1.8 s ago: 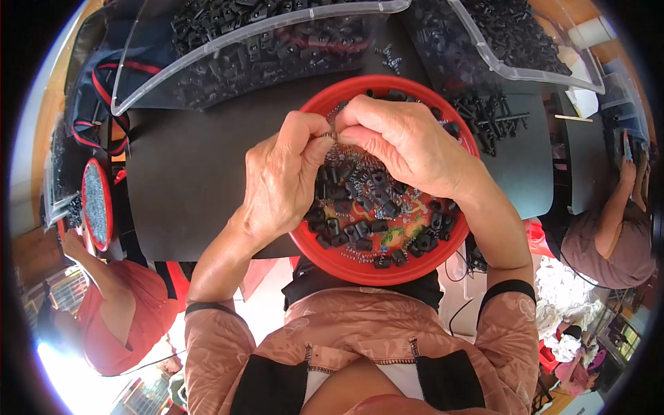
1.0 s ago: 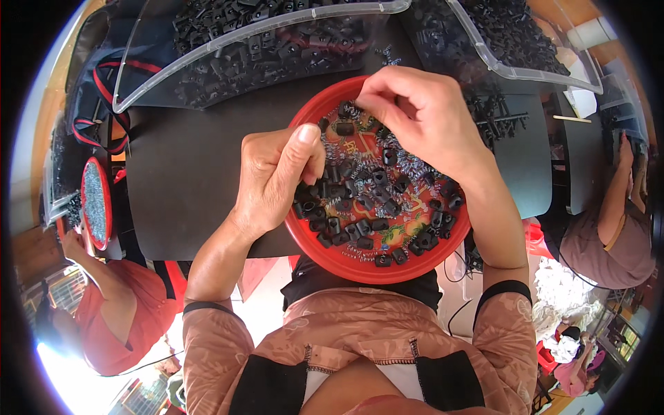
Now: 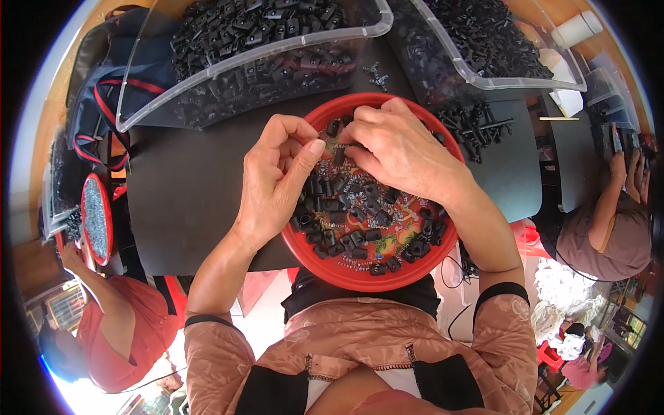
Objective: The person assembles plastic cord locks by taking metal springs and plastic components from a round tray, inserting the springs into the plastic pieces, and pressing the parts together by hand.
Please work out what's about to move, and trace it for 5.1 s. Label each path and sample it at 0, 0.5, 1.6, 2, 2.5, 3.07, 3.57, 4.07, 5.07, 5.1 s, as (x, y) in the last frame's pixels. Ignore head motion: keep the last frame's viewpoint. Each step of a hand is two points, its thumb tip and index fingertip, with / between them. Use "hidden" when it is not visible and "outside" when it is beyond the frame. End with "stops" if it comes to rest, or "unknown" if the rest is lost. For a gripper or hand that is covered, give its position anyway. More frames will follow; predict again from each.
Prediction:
tangled metal coil springs: hidden hidden hidden (342, 146) (338, 137) (320, 146) (324, 151) (317, 152) (316, 141) (315, 141)
left hand: (316, 144)/(311, 139) (323, 153)/(322, 146) (336, 168)/(329, 162) (326, 158)/(322, 147) (326, 156)/(323, 129) (314, 149)/(316, 148) (316, 153)/(313, 156) (309, 150)/(304, 168) (322, 157)/(311, 149) (321, 155)/(312, 149)
right hand: (354, 155)/(351, 142) (341, 152)/(346, 139) (358, 135)/(356, 123) (355, 156)/(359, 143) (352, 143)/(356, 129) (347, 143)/(354, 134) (332, 163)/(338, 149) (329, 159)/(326, 146) (334, 140)/(339, 134) (334, 140)/(339, 134)

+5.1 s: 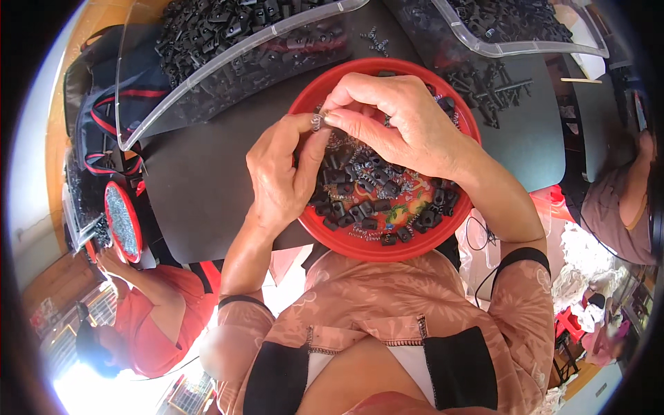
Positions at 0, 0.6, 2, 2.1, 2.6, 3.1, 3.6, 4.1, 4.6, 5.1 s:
tangled metal coil springs: (316, 121) (314, 121) (325, 121) (317, 120) (325, 127) (323, 121) (326, 136) (323, 130) (295, 134) (305, 136)
left hand: (326, 133)/(317, 128) (300, 127)/(295, 127) (309, 125)/(310, 116) (310, 123)/(310, 115) (318, 130)/(313, 119) (316, 128)/(315, 112) (314, 127)/(316, 143) (323, 136)/(323, 134) (290, 137)/(297, 124) (300, 142)/(296, 145)
right hand: (334, 121)/(340, 113) (342, 113)/(349, 102) (343, 125)/(353, 117) (340, 131)/(350, 123) (338, 141)/(345, 124) (337, 129)/(345, 108) (339, 143)/(348, 125) (336, 138)/(347, 123) (319, 146)/(324, 132) (320, 153)/(327, 133)

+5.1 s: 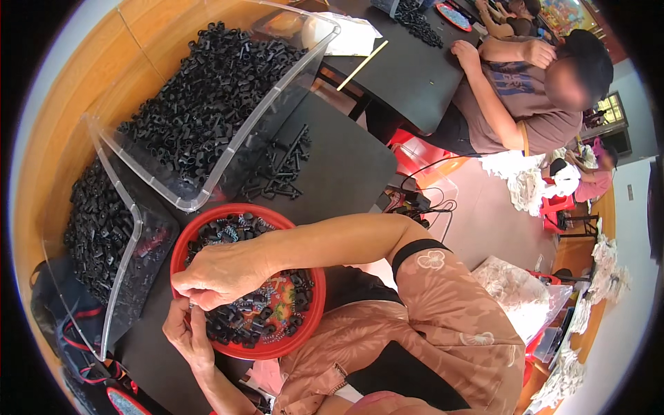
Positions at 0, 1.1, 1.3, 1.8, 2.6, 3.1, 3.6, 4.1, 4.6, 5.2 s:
tangled metal coil springs: (191, 301) (189, 295) (198, 289) (203, 283) (191, 291) (186, 291) (190, 291) (196, 288) (201, 286) (187, 292)
left hand: (194, 305)/(195, 307) (195, 301)/(188, 293) (205, 294)/(194, 287) (206, 291)/(197, 284) (194, 296)/(191, 292) (187, 298)/(184, 292) (192, 297)/(188, 292) (194, 297)/(194, 292) (201, 298)/(201, 298) (186, 299)/(195, 290)
right hand: (203, 308)/(198, 293) (198, 302)/(203, 286) (208, 293)/(210, 281) (211, 285)/(215, 275) (205, 296)/(208, 281) (203, 299)/(206, 282) (201, 295)/(202, 283) (204, 288)/(206, 280) (213, 292)/(209, 281) (200, 289)/(177, 285)

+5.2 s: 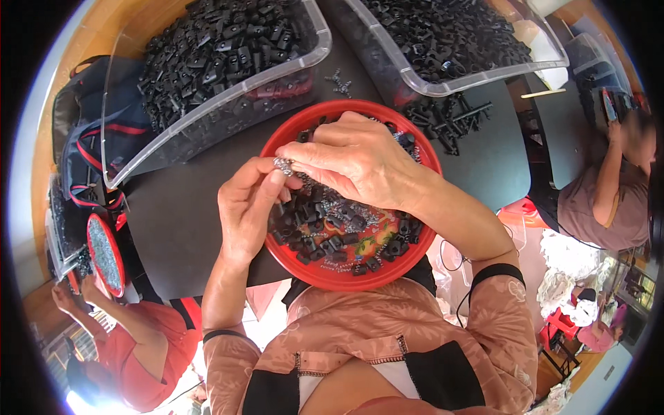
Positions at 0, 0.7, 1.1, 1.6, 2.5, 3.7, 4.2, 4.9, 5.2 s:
tangled metal coil springs: (283, 165) (287, 169) (291, 166) (297, 162) (277, 178) (300, 176) (294, 175) (293, 169) (290, 171)
left hand: (275, 172)/(289, 168) (289, 176)/(280, 166) (287, 175)/(281, 169) (287, 174)/(286, 169) (256, 165)/(269, 198) (292, 179)/(287, 171) (286, 177)/(284, 184) (293, 177)/(281, 169) (286, 176)/(282, 169)
right hand: (302, 172)/(282, 151) (300, 170)/(310, 160) (299, 170)/(305, 160) (304, 175)/(300, 159) (317, 163)/(310, 155) (312, 180)/(306, 184) (305, 178)/(301, 167) (309, 172)/(309, 168) (305, 172)/(307, 164)

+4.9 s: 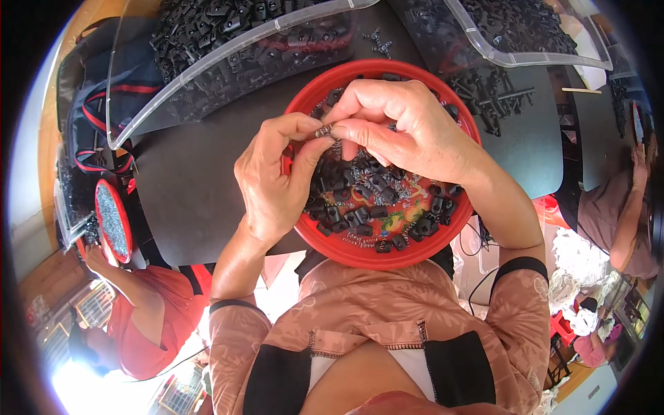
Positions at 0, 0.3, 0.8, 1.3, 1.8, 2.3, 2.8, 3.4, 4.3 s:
tangled metal coil springs: hidden hidden hidden hidden hidden hidden (357, 137) (344, 134) (345, 126)
left hand: (321, 140)/(308, 130) (314, 138)/(310, 130) (314, 137)/(310, 131) (310, 132)/(310, 133) (335, 155)/(330, 147) (313, 140)/(326, 129) (318, 149)/(328, 141) (336, 145)/(331, 131) (316, 130)/(311, 150)
right hand: (342, 135)/(341, 130) (338, 134)/(339, 126) (336, 138)/(340, 124) (337, 139)/(341, 124) (359, 131)/(366, 120) (370, 119)/(372, 114) (377, 140)/(377, 125) (356, 140)/(362, 126) (353, 137)/(370, 120)

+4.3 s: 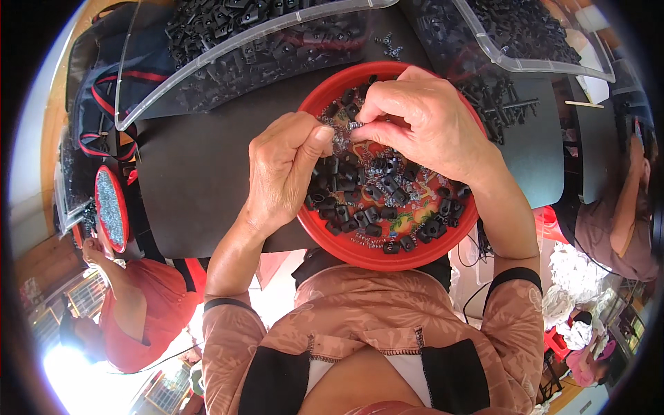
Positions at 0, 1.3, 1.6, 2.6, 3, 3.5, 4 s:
left hand: (325, 127)/(318, 147) (328, 142)/(330, 121) (313, 128)/(319, 111) (332, 137)/(333, 125) (334, 132)/(332, 121) (328, 126)/(325, 129) (323, 124)/(320, 135)
right hand: (361, 136)/(378, 120) (382, 102)/(386, 95) (380, 98)/(387, 92) (348, 130)/(356, 121) (351, 132)/(355, 127) (351, 143)/(349, 124) (351, 135)/(339, 120)

